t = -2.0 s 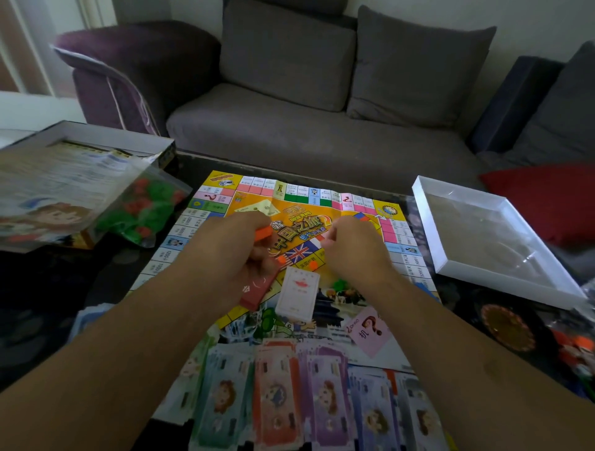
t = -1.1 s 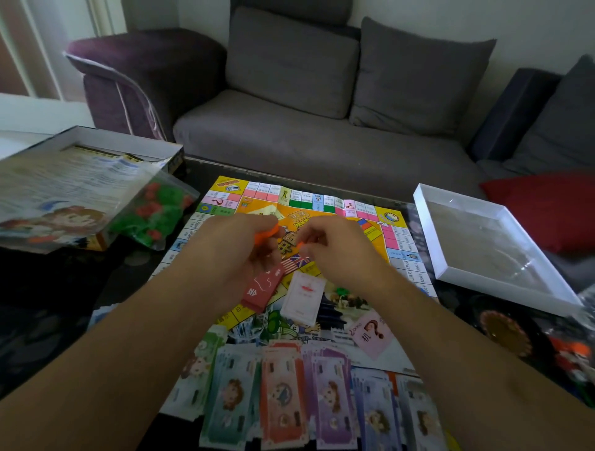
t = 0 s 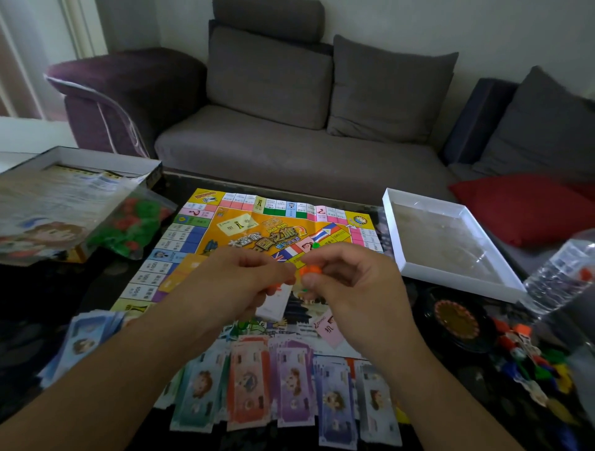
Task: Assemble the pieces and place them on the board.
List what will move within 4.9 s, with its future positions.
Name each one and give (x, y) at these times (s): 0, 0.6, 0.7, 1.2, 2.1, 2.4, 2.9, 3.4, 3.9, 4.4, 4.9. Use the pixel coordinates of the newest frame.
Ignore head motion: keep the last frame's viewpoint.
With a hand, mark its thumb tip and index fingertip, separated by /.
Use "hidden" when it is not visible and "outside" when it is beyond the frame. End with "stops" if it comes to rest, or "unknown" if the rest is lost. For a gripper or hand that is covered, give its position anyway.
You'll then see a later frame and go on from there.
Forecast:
orange stack of plastic game pieces: (273, 287) (282, 290) (281, 289) (282, 286) (285, 283) (290, 283) (290, 287) (285, 292) (281, 292) (277, 293) (285, 290)
left hand: (291, 268)/(293, 286) (304, 274)/(303, 298) (302, 273)/(305, 296) (305, 263)/(307, 280) (305, 259)/(308, 286) (308, 260)/(311, 289) (312, 260)/(309, 286) (307, 259)/(300, 277) (304, 267)/(298, 291) stops
right hand: (305, 278)/(302, 262) (318, 269)/(303, 264) (321, 266)/(305, 262) (315, 260)/(306, 261) (316, 269)/(317, 264) (326, 260)/(310, 253) (311, 274)/(318, 261) (302, 286)/(312, 265) (302, 284)/(307, 272) (302, 281)/(301, 275) (312, 282)/(315, 273)

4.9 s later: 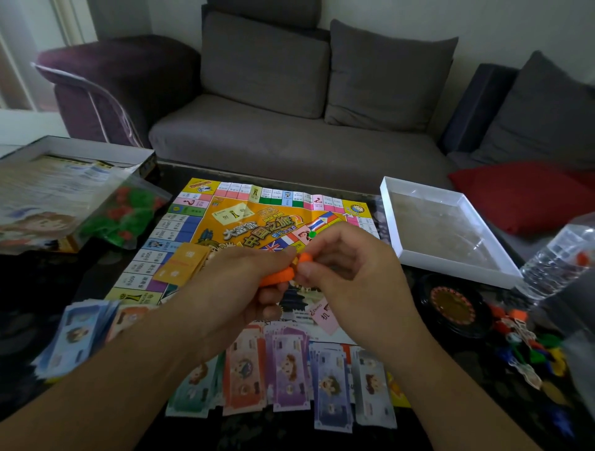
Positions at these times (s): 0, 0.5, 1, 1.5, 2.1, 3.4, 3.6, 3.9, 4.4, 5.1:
orange stack of plastic game pieces: (278, 276) (283, 267) (282, 265) (284, 267) (285, 273) (381, 294) (386, 303) (394, 318) hidden hidden
left hand: (296, 253)/(292, 279) (291, 250)/(297, 264) (286, 240)/(294, 262) (295, 245)/(312, 252) (290, 249)/(299, 259) (291, 271)/(301, 272) (289, 274)/(300, 275) (288, 274)/(299, 274) (290, 276)/(301, 276) (301, 268)/(310, 268)
right hand: (305, 267)/(308, 258) (299, 263)/(307, 252) (293, 261)/(300, 254) (292, 261)/(308, 239) (273, 304)/(284, 238) (386, 302)/(398, 298) (379, 281)/(374, 272) (354, 283)/(344, 261) (347, 278)/(333, 266) (313, 270)/(303, 255)

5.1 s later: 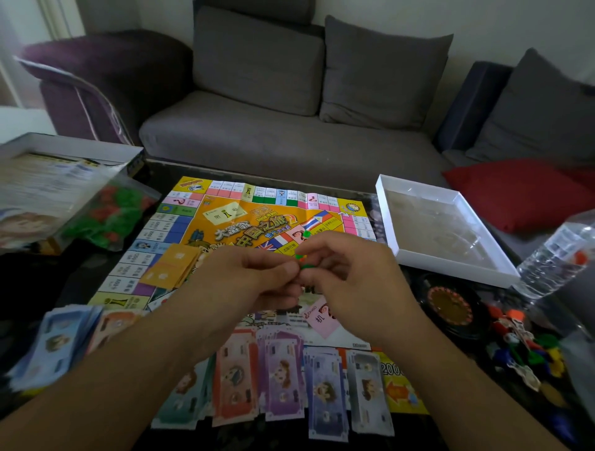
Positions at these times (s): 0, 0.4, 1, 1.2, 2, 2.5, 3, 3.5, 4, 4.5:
left hand: (293, 270)/(303, 270) (293, 257)/(307, 255) (294, 261)/(307, 255) (291, 256)/(306, 250) (292, 305)/(306, 291) (267, 264)/(273, 262) (260, 249)/(268, 245) (258, 248)/(265, 241) (295, 260)/(303, 248) (293, 259)/(304, 252)
right hand: (306, 272)/(296, 257) (308, 253)/(298, 247) (301, 258)/(292, 247) (302, 264)/(290, 244) (287, 320)/(280, 296) (332, 242)/(317, 235) (302, 226)/(301, 232) (296, 251)/(289, 249) (308, 251)/(305, 239) (291, 249)/(295, 233)

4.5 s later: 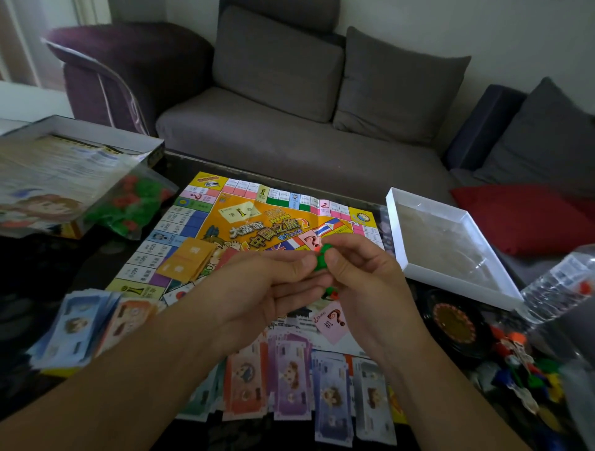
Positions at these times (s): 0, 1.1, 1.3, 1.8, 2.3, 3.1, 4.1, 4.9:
green stack of plastic game pieces: (321, 262) (322, 256) (321, 255) (322, 251) (317, 256) (320, 256) (261, 264) (246, 253)
left hand: (317, 265)/(326, 260) (317, 259)/(319, 251) (315, 253)/(325, 250) (318, 247)/(329, 244) (317, 251)/(327, 248) (315, 253)/(322, 253) (281, 257)/(287, 259) (266, 244)/(273, 244)
right hand: (318, 256)/(321, 241) (333, 257)/(336, 248) (339, 256)/(332, 248) (335, 255)/(329, 249) (328, 259)/(327, 247) (326, 259)/(330, 248) (347, 294)/(332, 283) (327, 278)/(323, 272)

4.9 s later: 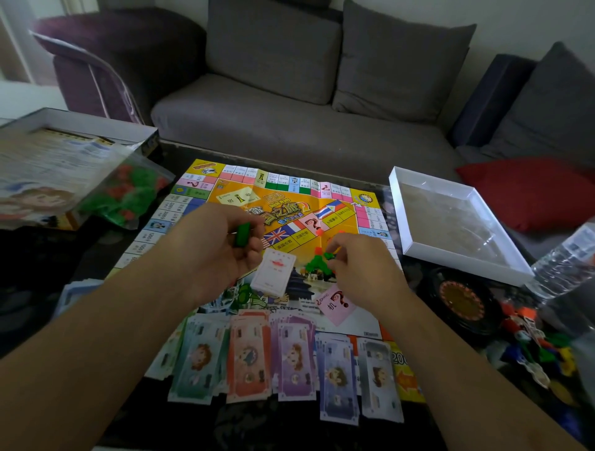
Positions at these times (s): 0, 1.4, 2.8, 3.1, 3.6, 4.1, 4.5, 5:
green stack of plastic game pieces: (243, 235) (280, 258) (286, 258) (266, 243) (264, 247) (271, 256) (275, 265) (271, 264)
small green plastic game piece: (329, 256) (325, 235) (320, 228) (281, 230) (276, 233) (288, 243) (293, 256) hidden
small green plastic game piece: hidden hidden hidden hidden hidden hidden (318, 260) (312, 229)
left hand: (263, 226)/(270, 225) (315, 244)/(308, 255) (321, 232)/(322, 230) (287, 222)/(292, 238) (275, 228)/(292, 243) (285, 238)/(307, 257) (296, 246)/(308, 260) (292, 246)/(301, 259)
right hand: (329, 260)/(324, 253) (322, 242)/(333, 229) (319, 236)/(311, 216) (352, 231)/(345, 217) (324, 252)/(322, 254) (321, 261)/(311, 250) (321, 269)/(316, 261) (318, 233)/(309, 228)

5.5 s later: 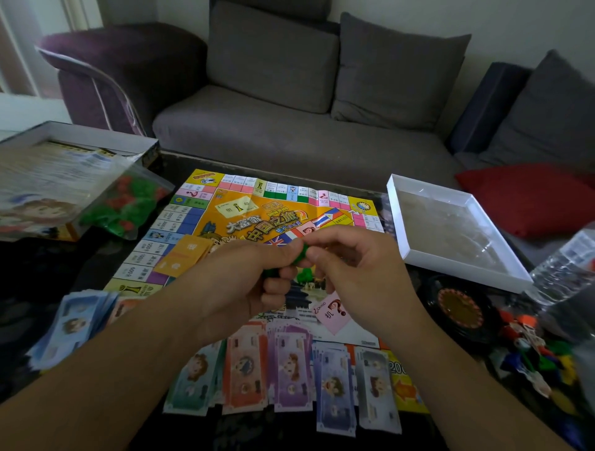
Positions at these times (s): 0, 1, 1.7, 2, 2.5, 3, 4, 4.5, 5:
green stack of plastic game pieces: (273, 272) (276, 269) (282, 271) (277, 271) (301, 245) (296, 242) (312, 243) stops
small green plastic game piece: (304, 249) (309, 248) (314, 248) (305, 243) (307, 236) hidden hidden hidden hidden
left hand: (304, 249)/(311, 271) (310, 247)/(319, 265) (317, 248)/(321, 257) (305, 243)/(312, 251) (305, 234)/(311, 244) (299, 231)/(311, 243) (313, 227)/(331, 245) (317, 234)/(325, 244) (319, 242)/(300, 263)
right hand: (314, 251)/(302, 243) (318, 241)/(310, 246) (320, 232)/(308, 243) (313, 236)/(298, 237) (306, 249)/(306, 226) (293, 256)/(295, 223) (313, 249)/(306, 221) (317, 248)/(304, 225) (320, 250)/(314, 231)

